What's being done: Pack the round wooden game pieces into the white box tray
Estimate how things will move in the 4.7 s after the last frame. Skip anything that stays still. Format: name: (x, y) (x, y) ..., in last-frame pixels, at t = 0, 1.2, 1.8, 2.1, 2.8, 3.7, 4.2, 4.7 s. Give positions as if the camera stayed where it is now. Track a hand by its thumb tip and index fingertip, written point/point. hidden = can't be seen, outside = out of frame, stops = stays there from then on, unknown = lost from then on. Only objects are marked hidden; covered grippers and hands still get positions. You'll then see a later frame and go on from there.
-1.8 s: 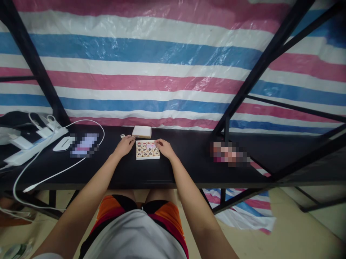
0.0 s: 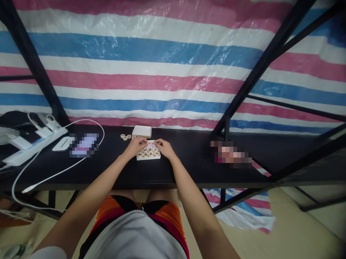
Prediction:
round wooden game piece: (123, 136) (123, 136) hidden hidden (126, 139) (146, 145) hidden hidden
left hand: (148, 143)/(148, 143) (139, 137)/(140, 138) (129, 141)/(128, 136) (129, 141)/(128, 137) (127, 143)/(127, 138) (148, 146)/(150, 144) (129, 142)/(128, 138) (130, 143)/(128, 140)
right hand: (156, 144)/(154, 143) (157, 144)/(154, 144) (151, 145)/(147, 146) (153, 144)/(149, 144) (158, 144)/(152, 144) (150, 143)/(148, 142) (155, 143)/(154, 144) (155, 143)/(153, 144)

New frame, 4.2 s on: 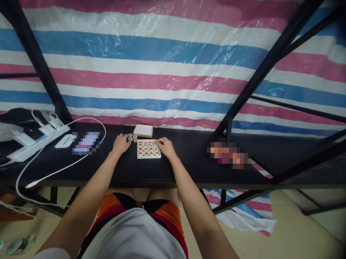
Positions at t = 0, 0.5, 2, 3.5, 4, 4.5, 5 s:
left hand: (130, 141)/(129, 137) (130, 142)/(129, 139) (135, 137)/(136, 136) (136, 138)/(139, 138) (133, 142)/(135, 139) (133, 142)/(136, 139) (133, 142)/(133, 141)

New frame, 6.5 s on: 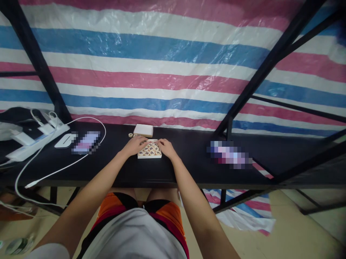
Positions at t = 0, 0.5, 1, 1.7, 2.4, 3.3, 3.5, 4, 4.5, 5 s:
round wooden game piece: (130, 135) (130, 135) (130, 135) (130, 135) hidden (130, 137) (130, 138) (131, 137) (140, 140) (142, 138)
left hand: (148, 143)/(149, 142) (147, 142)/(147, 145) (149, 143)/(150, 142) (143, 135)/(145, 137) (133, 139)/(135, 137) (130, 140)/(132, 138) (130, 139)/(132, 136) (133, 137)/(133, 136) (145, 141)/(144, 141) (146, 139)/(146, 140)

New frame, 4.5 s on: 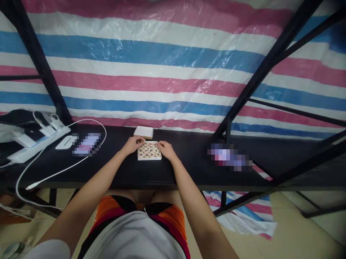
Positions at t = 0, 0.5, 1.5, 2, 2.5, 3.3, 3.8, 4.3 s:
round wooden game piece: (141, 142) (143, 140) (151, 143) hidden hidden hidden hidden hidden
round wooden game piece: (136, 138) (136, 138) (136, 138) (136, 138) (136, 138) (132, 140) (149, 143) hidden
left hand: (145, 143)/(144, 142) (146, 141)/(147, 142) (152, 143)/(151, 146) (143, 140)/(143, 143) (130, 140)/(132, 136) (135, 142)/(135, 141) (152, 147)/(152, 143) (134, 136)/(135, 135)

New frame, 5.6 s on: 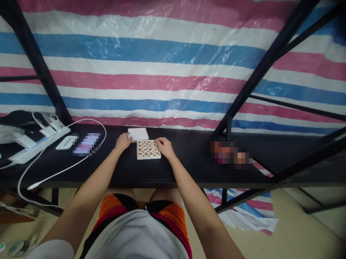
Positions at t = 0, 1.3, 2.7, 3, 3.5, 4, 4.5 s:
box lid with yellow printed top and white inside: (138, 135) (148, 148) (148, 138) (147, 137) (150, 140) (150, 138) (149, 142)
white box tray: (149, 150) (149, 150) hidden hidden (150, 142) (151, 137) (150, 138)
left hand: (131, 138)/(131, 134) (145, 152)/(146, 139) (143, 144)/(141, 138) (142, 149)/(143, 140) (142, 144)/(139, 141) (142, 141)/(142, 135) (141, 135)/(144, 137)
right hand: (157, 140)/(155, 142) (154, 145)/(156, 140) (152, 145)/(154, 140) (152, 144)/(154, 138) (152, 144)/(154, 139) (155, 141)/(156, 136) (160, 141)/(156, 135)

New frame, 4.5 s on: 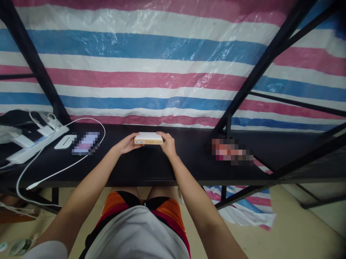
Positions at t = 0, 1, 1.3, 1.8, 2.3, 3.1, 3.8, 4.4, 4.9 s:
box lid with yellow printed top and white inside: (148, 140) (148, 131) (147, 131) (142, 127) (146, 136) (144, 153) (143, 143) (144, 144) (147, 143)
white box tray: (148, 137) (149, 129) (148, 129) hidden hidden hidden hidden hidden hidden
left hand: (140, 134)/(143, 136) (145, 138)/(142, 131) (144, 137)/(144, 133) (140, 133)/(138, 131) (142, 139)/(138, 140) (143, 141)/(144, 142) (137, 134)/(133, 134) (135, 137)/(134, 137) (139, 140)/(139, 140)
right hand: (160, 140)/(155, 134) (146, 144)/(146, 131) (153, 140)/(150, 129) (150, 131)/(150, 124) (152, 137)/(153, 135) (150, 141)/(154, 145) (151, 140)/(154, 145) (150, 141)/(155, 147) (154, 139)/(156, 142)

